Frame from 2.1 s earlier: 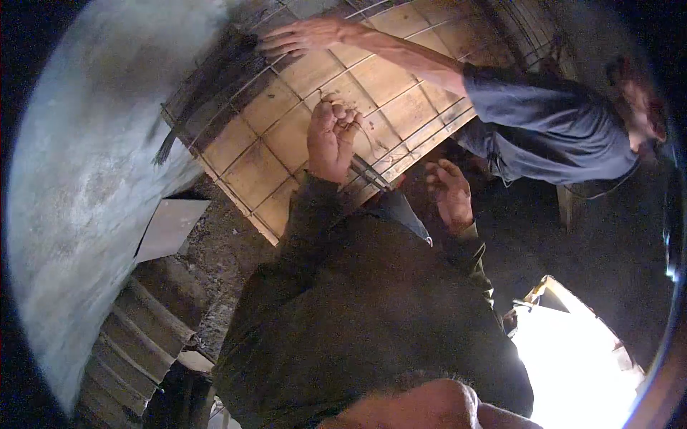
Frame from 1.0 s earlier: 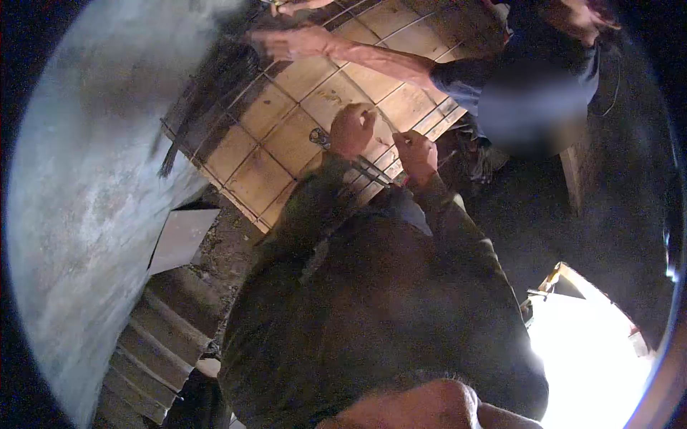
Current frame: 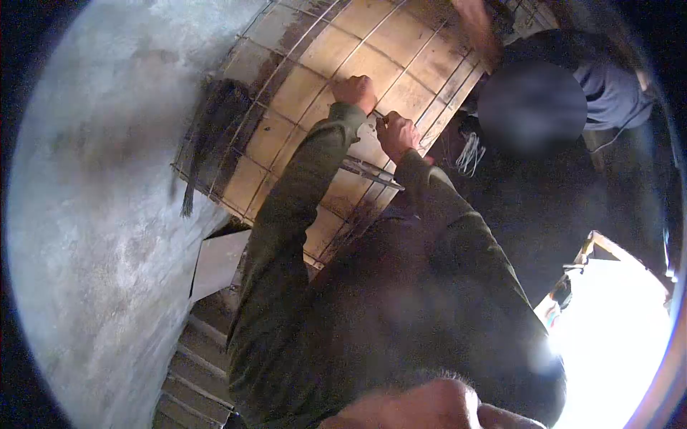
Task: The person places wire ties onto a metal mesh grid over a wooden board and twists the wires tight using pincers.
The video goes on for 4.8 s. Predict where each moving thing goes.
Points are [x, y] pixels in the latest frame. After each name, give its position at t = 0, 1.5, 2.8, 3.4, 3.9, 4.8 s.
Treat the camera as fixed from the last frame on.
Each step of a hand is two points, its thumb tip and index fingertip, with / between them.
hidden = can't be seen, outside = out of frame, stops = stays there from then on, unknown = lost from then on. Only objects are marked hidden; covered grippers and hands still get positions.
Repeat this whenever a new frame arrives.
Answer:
metal pincers: [363, 169] [363, 169] [363, 169] [356, 170] [393, 112] [400, 110]
thin tie wire: [378, 115] [365, 106] [356, 108] [356, 116] [335, 129] [370, 127]
left hand: [372, 95]/[363, 91] [373, 113]/[369, 105] [371, 109]/[355, 77] [352, 102]/[344, 80] [346, 139]/[349, 135] [410, 130]/[408, 129]
right hand: [378, 120]/[388, 122] [377, 104]/[377, 101] [373, 113]/[383, 109] [363, 189]/[360, 158] [403, 141]/[410, 136] [414, 121]/[404, 107]

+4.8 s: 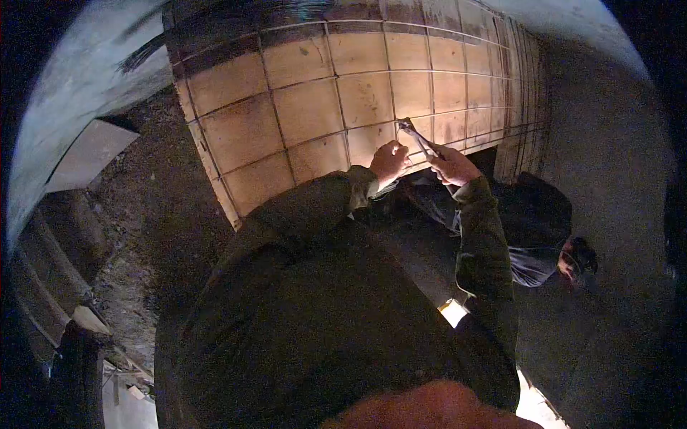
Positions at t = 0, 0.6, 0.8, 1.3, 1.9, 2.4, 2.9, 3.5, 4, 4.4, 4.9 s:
metal pincers: [422, 142] [509, 126] [518, 133] [546, 138] [421, 140] [421, 140] [420, 140] [422, 135] [423, 132] [431, 136] [436, 134]
thin tie wire: [397, 135] [415, 148] [415, 148] [415, 148] [403, 136] [402, 135] [400, 135] [400, 130] hidden hidden hidden
left hand: [409, 157]/[405, 154] [490, 201]/[496, 173] [482, 207]/[486, 189] [420, 247]/[425, 242] [409, 146]/[410, 149] [410, 148]/[410, 150] [409, 147]/[410, 150] [422, 138]/[424, 145] [412, 120]/[419, 133] [433, 143]/[443, 116] [441, 142]/[439, 126]
right hand: [429, 158]/[424, 141] [513, 133]/[510, 123] [516, 136]/[522, 128] [551, 138]/[542, 130] [426, 159]/[423, 140] [427, 156]/[423, 140] [428, 153]/[425, 143] [438, 160]/[440, 137] [434, 147]/[442, 134] [442, 149]/[443, 147] [451, 146]/[441, 133]

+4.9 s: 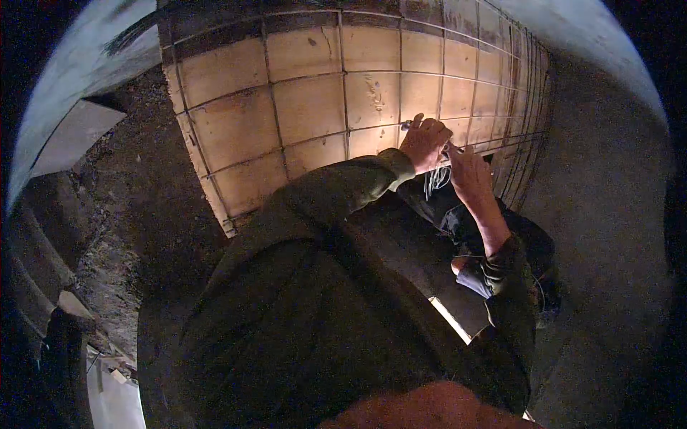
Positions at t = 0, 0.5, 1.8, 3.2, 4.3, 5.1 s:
right hand: [457, 160]/[447, 145] [441, 160]/[448, 161] [459, 155]/[466, 130] [449, 151]/[458, 144] [451, 158]/[450, 182] [449, 153]/[456, 154]

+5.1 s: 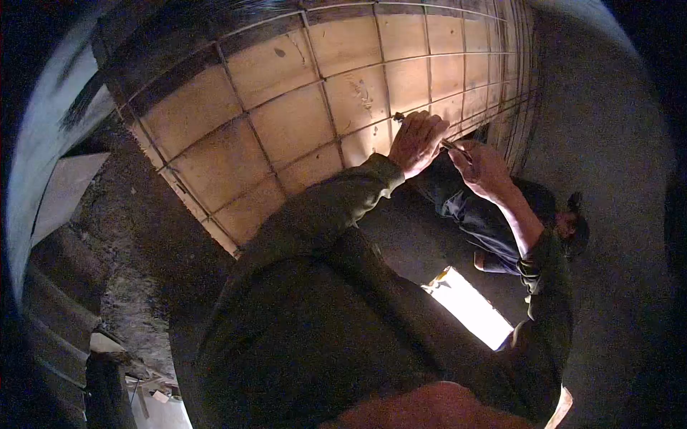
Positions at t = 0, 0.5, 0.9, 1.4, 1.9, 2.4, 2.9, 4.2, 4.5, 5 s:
metal pincers: [438, 139] [437, 142] [433, 148] [435, 147] [437, 150] [429, 155] [410, 160] [433, 154] [426, 157] [426, 153]
left hand: [436, 145]/[445, 125] [440, 142]/[438, 137] [436, 141]/[447, 125] [435, 142]/[441, 130] [439, 143]/[449, 130] [417, 162]/[417, 139] [400, 133]/[406, 139] [413, 121]/[419, 128] [412, 122]/[414, 126] [422, 127]/[423, 130]
right hand: [449, 151]/[456, 148] [451, 163]/[462, 137] [452, 154]/[450, 176] [454, 153]/[457, 157] [458, 154]/[458, 185] [448, 172]/[439, 184] [416, 189]/[412, 169] [456, 172]/[445, 184] [437, 188]/[454, 172] [424, 200]/[459, 164]

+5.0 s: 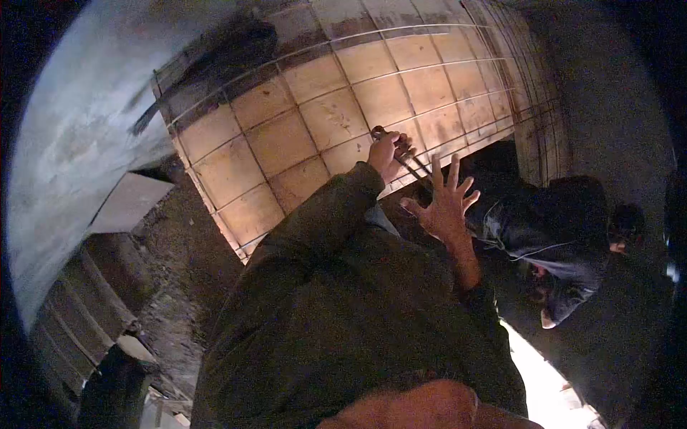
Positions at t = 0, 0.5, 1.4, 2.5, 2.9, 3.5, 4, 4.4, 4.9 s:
metal pincers: [408, 159] [408, 162] [407, 165] [414, 147] [415, 148] [426, 155] [384, 148] [360, 161] [493, 122]
thin tie wire: hidden hidden hidden hidden hidden hidden [345, 130] [318, 145] [288, 180]
left hand: [397, 133]/[398, 136] [392, 131]/[396, 138] [388, 136]/[397, 143] [393, 130]/[398, 136] [397, 125]/[405, 129] [412, 141]/[417, 144] [365, 134]/[370, 136] [349, 146]/[348, 145] [292, 183]/[284, 178]
right hand: [406, 202]/[436, 158] [421, 195]/[439, 171] [418, 185]/[417, 177] [422, 168]/[424, 152] [410, 171]/[422, 166] [421, 188]/[422, 195] [390, 176]/[389, 160] [367, 142]/[367, 133] [541, 114]/[523, 85]

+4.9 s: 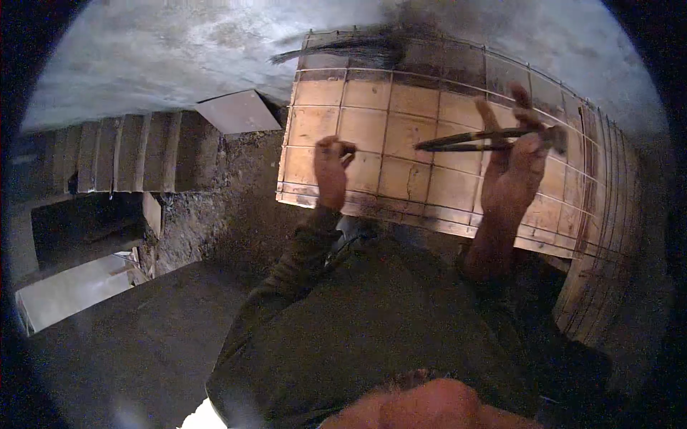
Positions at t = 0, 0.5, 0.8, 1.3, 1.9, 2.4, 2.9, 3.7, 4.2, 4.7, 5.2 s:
metal pincers: [488, 139] [392, 149] [387, 150] [391, 153] [406, 157] [403, 162] [402, 162] [400, 168] stops
thin tie wire: [337, 139] [221, 150] [201, 178] [209, 158] [301, 128] [338, 114] [354, 114] [328, 121] [318, 130] [315, 141] [325, 142]
left hand: [338, 142]/[336, 138] [217, 156]/[223, 151] [202, 173]/[208, 171] [213, 166]/[220, 162] [316, 138]/[324, 133] [343, 133]/[350, 133] [361, 127]/[369, 132] [315, 110]/[333, 110] [304, 117]/[315, 108] [295, 122]/[304, 126] [308, 128]/[316, 127]
right hand: [532, 133]/[521, 105] [377, 147]/[393, 132] [368, 140]/[389, 120] [370, 136]/[397, 111] [379, 139]/[408, 115] [380, 140]/[409, 117] [387, 130]/[423, 117] [337, 152]/[350, 132] [332, 152]/[331, 143] [327, 159]/[331, 145] [344, 157]/[343, 151]

